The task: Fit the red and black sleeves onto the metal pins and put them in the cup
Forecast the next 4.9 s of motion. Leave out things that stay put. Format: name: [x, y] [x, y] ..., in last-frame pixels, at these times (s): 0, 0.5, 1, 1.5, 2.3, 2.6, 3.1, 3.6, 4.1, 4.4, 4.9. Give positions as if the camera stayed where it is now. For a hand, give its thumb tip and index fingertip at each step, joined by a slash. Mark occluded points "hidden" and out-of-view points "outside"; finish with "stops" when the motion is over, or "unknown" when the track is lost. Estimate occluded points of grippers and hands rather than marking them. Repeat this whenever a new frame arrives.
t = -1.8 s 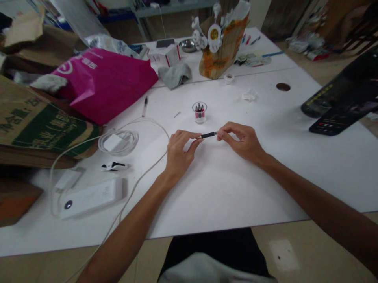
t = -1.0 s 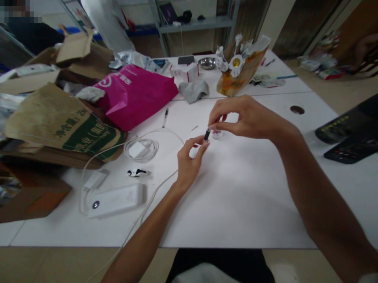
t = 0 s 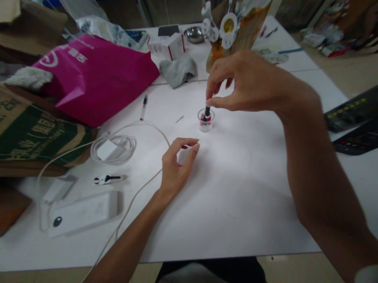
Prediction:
metal pin with black sleeve: [207, 112] [207, 117] [206, 120] stops
left hand: [198, 145]/[198, 143] [200, 147]/[201, 145] [201, 148]/[202, 146] [202, 148]/[203, 147] [203, 148]/[204, 148] [203, 149]/[204, 148] [203, 149]/[204, 148] [202, 149]/[203, 147] [188, 139]/[185, 151] [178, 133]/[166, 158] [156, 126]/[156, 157]
right hand: [208, 103]/[213, 104] [207, 112]/[209, 114] [209, 114]/[207, 117] [206, 117]/[206, 119] [206, 119]/[206, 119] [206, 119]/[206, 120] [207, 119]/[207, 120] [210, 114]/[208, 117] [204, 80]/[218, 88] [202, 58]/[252, 68] unknown

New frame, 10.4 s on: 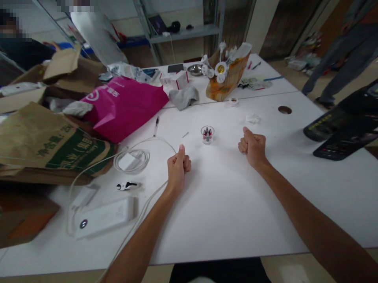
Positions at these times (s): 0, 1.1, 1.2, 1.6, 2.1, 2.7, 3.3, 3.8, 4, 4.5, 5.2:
red sleeve: hidden hidden hidden hidden hidden hidden hidden [205, 133] [204, 133] [205, 128] [216, 150]
left hand: [185, 143]/[178, 165] [187, 143]/[186, 161] [188, 143]/[186, 161] [188, 144]/[186, 161] [197, 134]/[196, 137] [201, 124]/[203, 126] [206, 129]/[207, 131] [205, 129]/[206, 131] [204, 129]/[205, 131] [205, 122]/[205, 124] [218, 143]/[214, 146]
right hand: [242, 126]/[253, 144] [244, 125]/[254, 144] [244, 125]/[254, 145] [245, 125]/[254, 144] [244, 125]/[253, 144] [241, 127]/[250, 145] [239, 128]/[250, 146] [239, 128]/[250, 145] [238, 128]/[250, 146] [239, 128]/[251, 146] [217, 151]/[215, 153]

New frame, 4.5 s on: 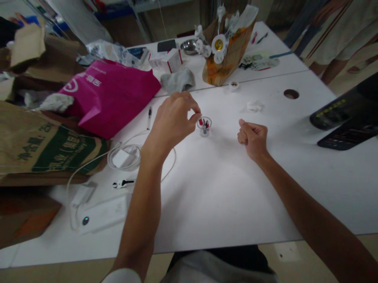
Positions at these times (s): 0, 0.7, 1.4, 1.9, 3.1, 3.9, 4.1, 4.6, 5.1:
red sleeve: [200, 121] [214, 147] [205, 158] [204, 156] [207, 155] [208, 157] [209, 157] [206, 157] [210, 164]
small metal pin: hidden [212, 143] [204, 151] hidden hidden [205, 149] [206, 149] [204, 148] [213, 142]
left hand: [201, 115]/[200, 117] [215, 139]/[211, 142] [205, 147]/[207, 150] [204, 147]/[205, 151] [205, 148]/[204, 148] [209, 151]/[206, 153] [210, 152]/[206, 153] [209, 150]/[205, 151] [217, 157]/[211, 156]
right hand: [239, 121]/[251, 139] [214, 148]/[212, 149] [205, 155]/[203, 160] [203, 160]/[203, 162] [202, 168]/[211, 158] [202, 169]/[210, 159] [202, 171]/[210, 159] [207, 152]/[208, 148] [209, 153]/[210, 153]

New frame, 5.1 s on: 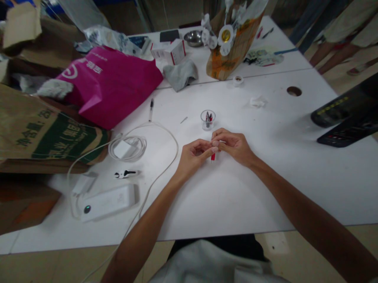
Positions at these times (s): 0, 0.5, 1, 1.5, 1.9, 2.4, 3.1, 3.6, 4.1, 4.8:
red sleeve: [213, 156] [205, 146] [204, 144] [201, 137] [195, 140] [195, 142] stops
small metal pin: [217, 134] [228, 128] [221, 127] [223, 131] [227, 135] stops
left hand: [221, 149]/[214, 149] [208, 138]/[206, 138] [207, 139]/[204, 133] [211, 149]/[203, 130] [200, 149]/[197, 135] [200, 151]/[196, 137] [201, 151]/[196, 134] [176, 124]/[177, 126] [175, 124]/[176, 127] [178, 126]/[179, 129]
right hand: [213, 144]/[213, 146] [229, 124]/[227, 128] [224, 127]/[224, 124] [224, 131]/[227, 129] [226, 137]/[226, 136] [226, 138]/[227, 137] [229, 129]/[231, 127] [250, 109]/[246, 117] [245, 111]/[243, 116] [203, 105]/[205, 104]

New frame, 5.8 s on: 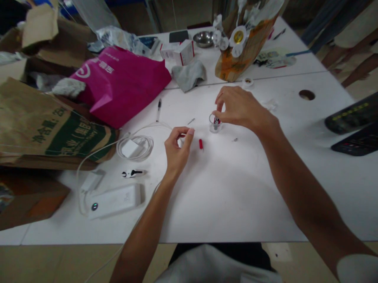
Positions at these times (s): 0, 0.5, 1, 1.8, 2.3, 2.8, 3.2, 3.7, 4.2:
metal pin with red sleeve: [218, 121] [217, 120] [216, 119] [210, 117] [202, 130] [204, 132] [207, 132] [208, 135] [207, 137]
left hand: [193, 129]/[192, 133] [194, 129]/[192, 133] [194, 129]/[193, 134] [200, 133]/[194, 126] [204, 136]/[201, 133] [207, 137]/[205, 135] [207, 137]/[209, 136] [211, 140]/[212, 136] [214, 142]/[209, 140]

